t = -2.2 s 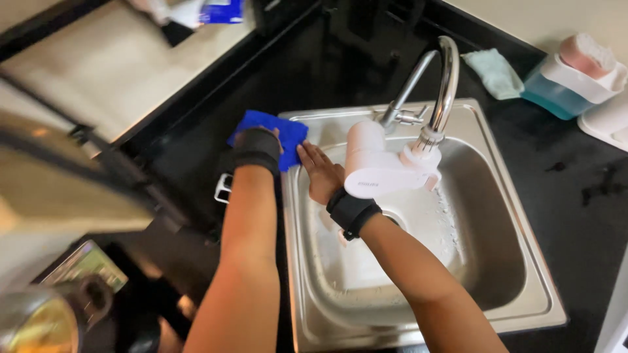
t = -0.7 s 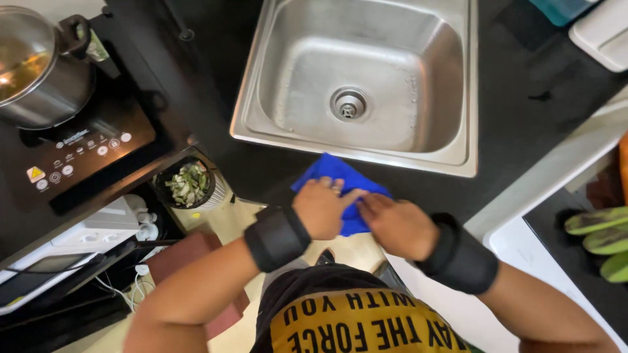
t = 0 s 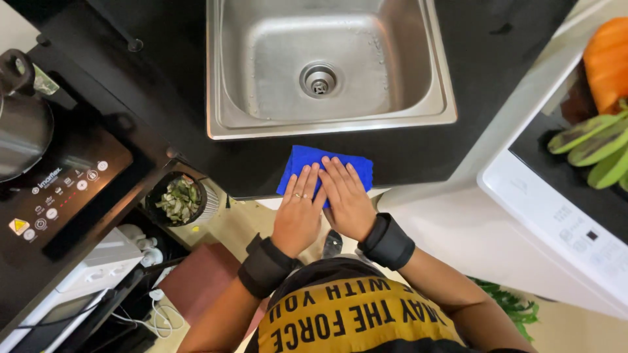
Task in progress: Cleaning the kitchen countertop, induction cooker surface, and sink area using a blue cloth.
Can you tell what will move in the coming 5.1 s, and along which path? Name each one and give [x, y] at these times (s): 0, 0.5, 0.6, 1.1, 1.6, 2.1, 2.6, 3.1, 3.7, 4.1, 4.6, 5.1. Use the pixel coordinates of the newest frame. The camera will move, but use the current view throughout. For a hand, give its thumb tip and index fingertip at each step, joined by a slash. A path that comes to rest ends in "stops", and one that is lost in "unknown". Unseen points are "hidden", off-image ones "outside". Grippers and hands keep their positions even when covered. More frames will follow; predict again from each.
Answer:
blue cloth: [326, 171] [337, 177] [336, 176] [381, 180] [435, 173] [430, 180] [303, 190] [275, 193] [390, 173] [404, 167] [418, 139] [344, 147]
left hand: [319, 204]/[326, 179] [322, 215]/[336, 189] [324, 211]/[333, 188] [366, 191]/[371, 170] [435, 187]/[437, 166] [411, 201]/[419, 179] [293, 213]/[287, 191] [263, 216]/[261, 192] [390, 188]/[388, 156] [412, 169]/[413, 146] [406, 181]/[404, 165] [348, 204]/[348, 156]
right hand: [326, 203]/[323, 169] [338, 206]/[336, 179] [332, 204]/[338, 179] [379, 203]/[380, 180] [435, 197]/[445, 170] [425, 202]/[427, 177] [307, 210]/[295, 189] [277, 218]/[266, 189] [394, 186]/[399, 154] [430, 145]/[422, 123] [443, 164]/[430, 134] [376, 166]/[353, 147]

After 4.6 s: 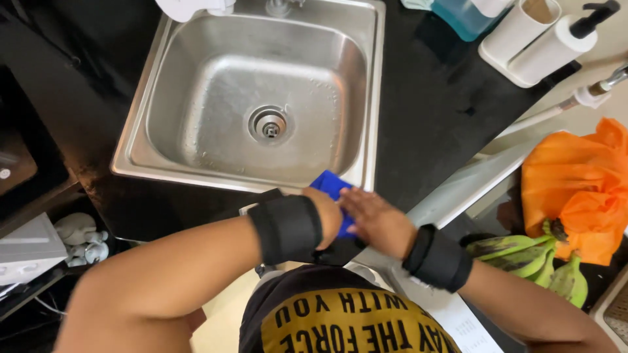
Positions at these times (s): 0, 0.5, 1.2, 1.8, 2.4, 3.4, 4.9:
blue cloth: [334, 201] [253, 196] [126, 108] [199, 14] [231, 1] [334, 50] [348, 52]
left hand: [313, 244]/[321, 222] [242, 259]/[259, 204] [142, 161]/[142, 114] [198, 48]/[202, 17] [217, 28]/[222, 8] [303, 82]/[309, 41] [332, 95]/[347, 59]
right hand: [351, 234]/[344, 200] [281, 223]/[259, 199] [161, 129]/[133, 108] [211, 28]/[213, 17] [226, 19]/[230, 14] [333, 55]/[340, 45] [355, 67]/[358, 62]

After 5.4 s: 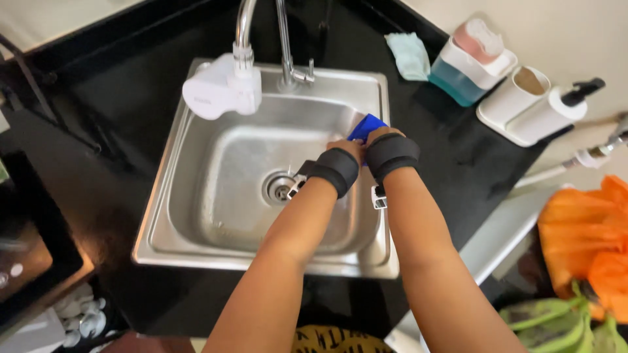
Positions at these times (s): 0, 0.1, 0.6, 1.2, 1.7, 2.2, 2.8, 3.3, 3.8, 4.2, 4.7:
blue cloth: [368, 131] [368, 140] [361, 249] [226, 294] [319, 292] [239, 350] [231, 314] [247, 287] [275, 168] [293, 163] [295, 144]
left hand: [358, 160]/[368, 146] [362, 162]/[361, 156] [327, 270]/[347, 260] [197, 336]/[211, 319] [283, 345]/[310, 304] outside outside/[211, 321] [228, 322]/[232, 292] [255, 165]/[258, 157] [272, 151]/[274, 146] [286, 140]/[284, 133]
right hand: [369, 151]/[379, 148] [373, 156]/[376, 156] [384, 251]/[366, 241] [240, 326]/[237, 293] [330, 325]/[326, 294] outside/[251, 334] [250, 350]/[242, 318] [255, 313]/[255, 296] [281, 175]/[278, 160] [296, 165]/[299, 154] [302, 80]/[302, 66]

